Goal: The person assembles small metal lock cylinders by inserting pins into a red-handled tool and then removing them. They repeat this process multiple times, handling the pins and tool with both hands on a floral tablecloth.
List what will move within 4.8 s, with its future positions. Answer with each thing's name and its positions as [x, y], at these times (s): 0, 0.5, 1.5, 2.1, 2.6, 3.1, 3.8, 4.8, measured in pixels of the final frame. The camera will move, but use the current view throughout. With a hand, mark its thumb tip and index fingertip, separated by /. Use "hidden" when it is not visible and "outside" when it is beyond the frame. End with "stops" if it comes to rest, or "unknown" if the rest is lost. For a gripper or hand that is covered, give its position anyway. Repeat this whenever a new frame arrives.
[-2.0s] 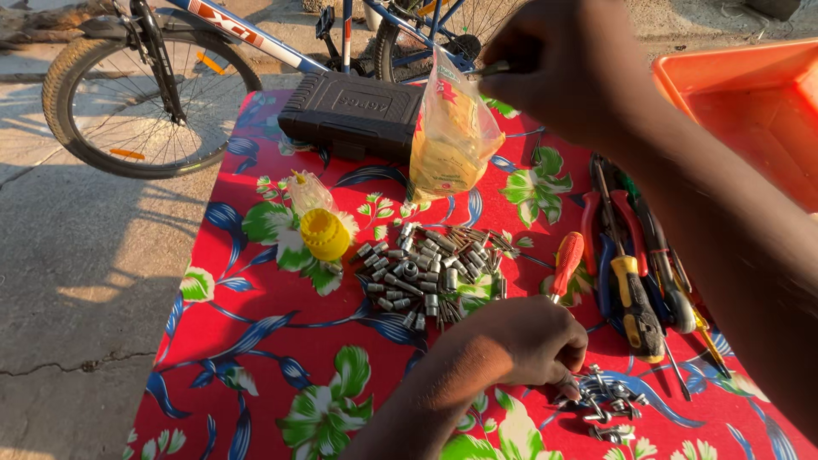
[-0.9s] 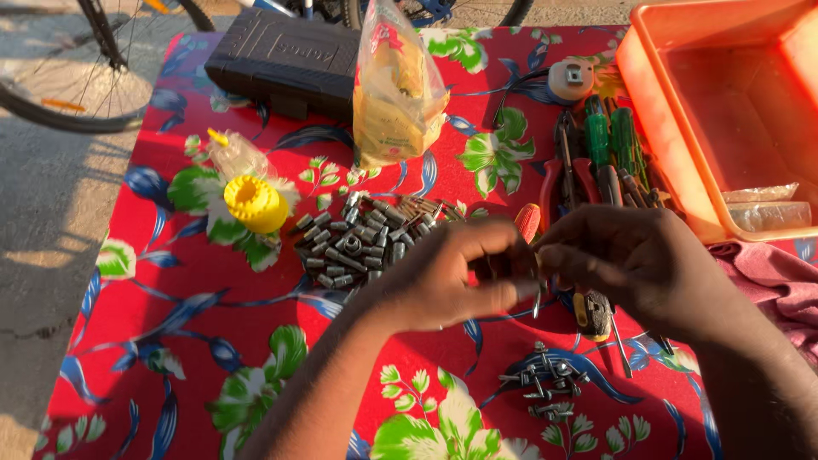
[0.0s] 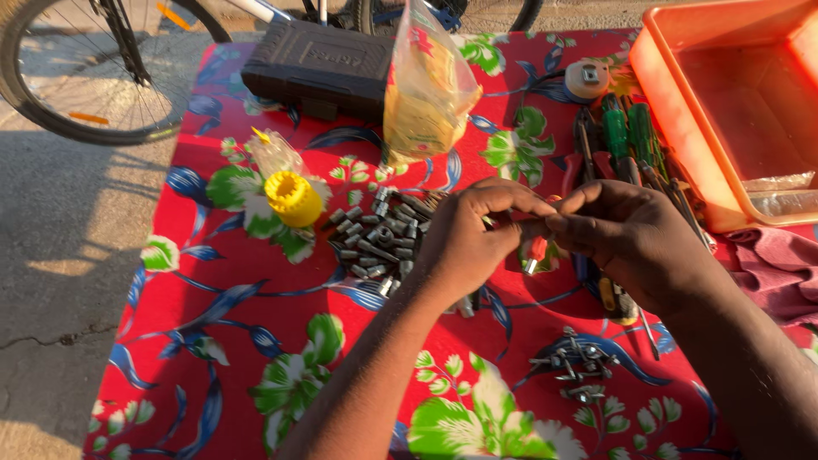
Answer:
small metal bolts with nuts: hidden hidden hidden [562, 330] [589, 282] [562, 224] [564, 211] [600, 170]
left hand: [528, 230]/[547, 212] [532, 219]/[521, 198] [550, 252]/[532, 244] [551, 259]/[535, 242] [548, 248]/[534, 240] [556, 234]/[557, 216] [549, 223]/[548, 206] [564, 226]/[542, 209]
right hand: [568, 222]/[562, 216] [458, 20]/[484, 6] [552, 405]/[531, 357] [553, 345]/[547, 314] [568, 296]/[570, 273] [575, 232]/[571, 219] [584, 227]/[575, 201] [610, 184]/[620, 171]

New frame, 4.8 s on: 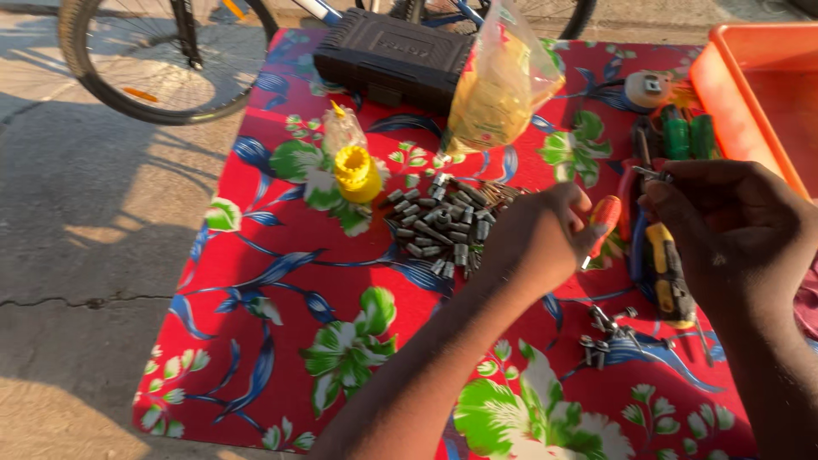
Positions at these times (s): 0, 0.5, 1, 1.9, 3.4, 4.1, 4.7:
left hand: [606, 227]/[584, 210] [577, 252]/[573, 237] [569, 240]/[565, 233] [599, 257]/[593, 240] [593, 269]/[575, 252] [594, 276]/[573, 250] [593, 268]/[570, 251]
right hand: [661, 187]/[671, 176] [578, 32]/[587, 31] [606, 344]/[571, 290] [624, 257]/[615, 242] [621, 251]/[614, 241] [615, 248]/[602, 241] [609, 247]/[614, 230]

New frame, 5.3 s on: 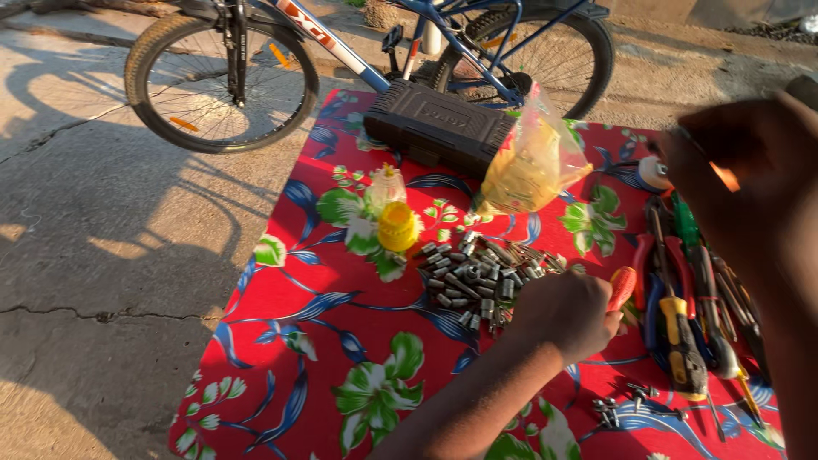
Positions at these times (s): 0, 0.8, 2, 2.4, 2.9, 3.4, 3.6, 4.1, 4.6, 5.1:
left hand: [617, 317]/[593, 308] [597, 300]/[574, 291] [603, 305]/[579, 297] [610, 318]/[595, 302] [657, 382]/[641, 327] [652, 408]/[650, 404] [665, 383]/[649, 372] [619, 293]/[597, 287] [618, 296]/[594, 289] [616, 301]/[592, 296]
right hand: [665, 147]/[687, 144] [636, 433]/[622, 376] [611, 377]/[590, 346] [650, 318]/[659, 311] [658, 316]/[668, 303] [669, 297]/[681, 292] [671, 307]/[677, 296] [644, 339]/[648, 331] [639, 359]/[659, 354] [638, 362]/[660, 355]

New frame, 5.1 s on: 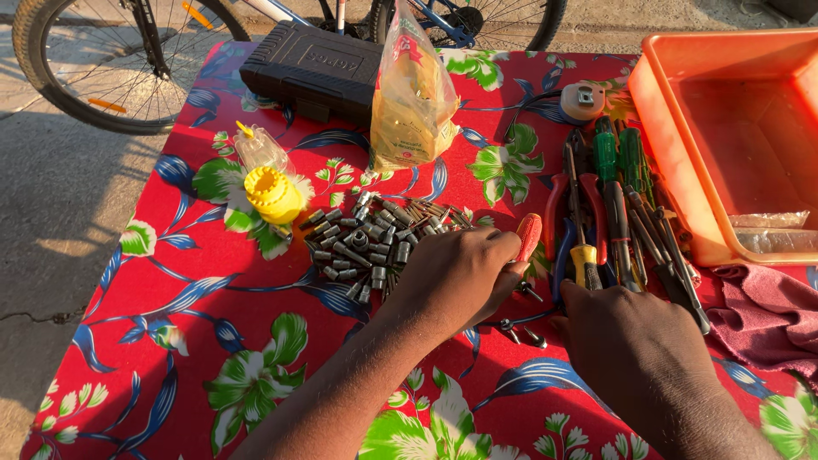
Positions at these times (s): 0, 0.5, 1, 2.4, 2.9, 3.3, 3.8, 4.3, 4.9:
small metal bolts with nuts: hidden hidden hidden hidden [532, 264] [559, 298] [552, 277] [579, 240] hidden
left hand: [525, 265]/[500, 261] [523, 271]/[503, 266] [522, 275]/[506, 264] [489, 258]/[512, 251] [502, 266]/[530, 242] [506, 266]/[529, 233] [490, 248]/[498, 233] [500, 291]/[528, 286] [512, 294]/[514, 280]
right hand: [555, 328]/[582, 318] [571, 324]/[583, 327] [571, 332]/[585, 332] [542, 282]/[546, 267] [569, 251]/[534, 259] [559, 247]/[518, 258] [567, 250]/[532, 251] [592, 230]/[576, 240] [547, 229]/[533, 221]

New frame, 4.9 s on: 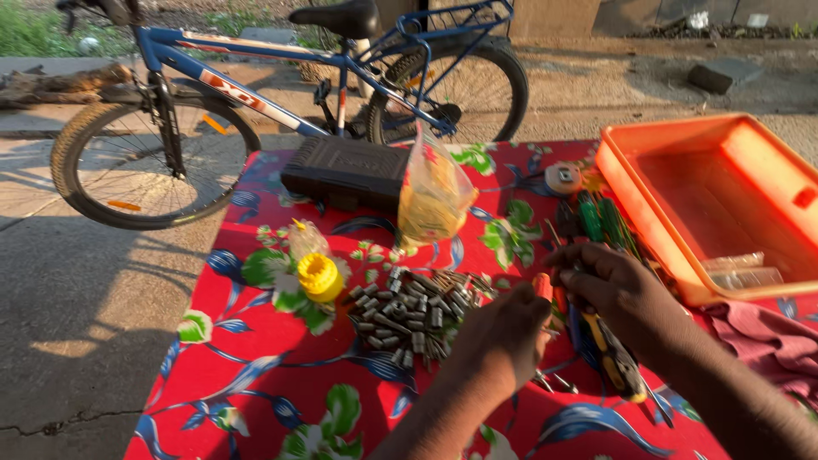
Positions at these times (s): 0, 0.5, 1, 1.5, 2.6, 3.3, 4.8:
silver bolt with nut: hidden hidden [543, 375] [590, 291] [544, 290] stops
left hand: [539, 335]/[539, 322] [542, 335]/[530, 319] [524, 300]/[504, 292] [517, 289]/[496, 282] [550, 298]/[543, 284] [534, 296]/[542, 283] [541, 295]/[544, 279]
right hand: [564, 275]/[548, 269] [438, 171]/[428, 149] [543, 388]/[532, 353] [594, 296]/[571, 290] [558, 287]/[556, 306] [562, 285]/[554, 314] [561, 300]/[569, 288]

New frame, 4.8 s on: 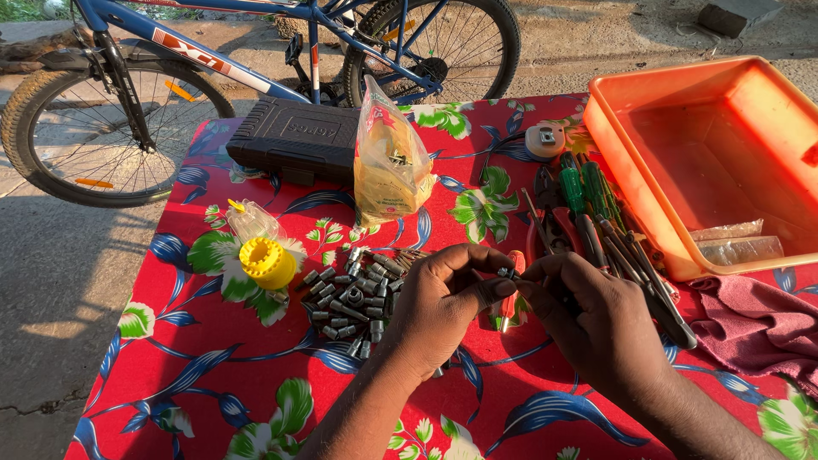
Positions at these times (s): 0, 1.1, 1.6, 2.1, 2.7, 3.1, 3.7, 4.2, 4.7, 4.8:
silver bolt with nut: [507, 273] [513, 284] [508, 276] [514, 283] [518, 287] [512, 278] [518, 288] stops
left hand: [505, 285]/[509, 267] [512, 298]/[518, 280] [507, 286]/[509, 272] [515, 296]/[518, 279] [520, 298]/[522, 281] [514, 290]/[518, 274] [519, 302]/[522, 284] [504, 309]/[520, 279] [511, 298]/[520, 281] [512, 291]/[517, 288]
right hand: [526, 291]/[537, 276] [540, 291]/[540, 311] [528, 302]/[536, 289] [538, 289]/[543, 311] [548, 291]/[541, 311] [533, 302]/[537, 290] [539, 289]/[541, 318] [532, 301]/[537, 294] stops

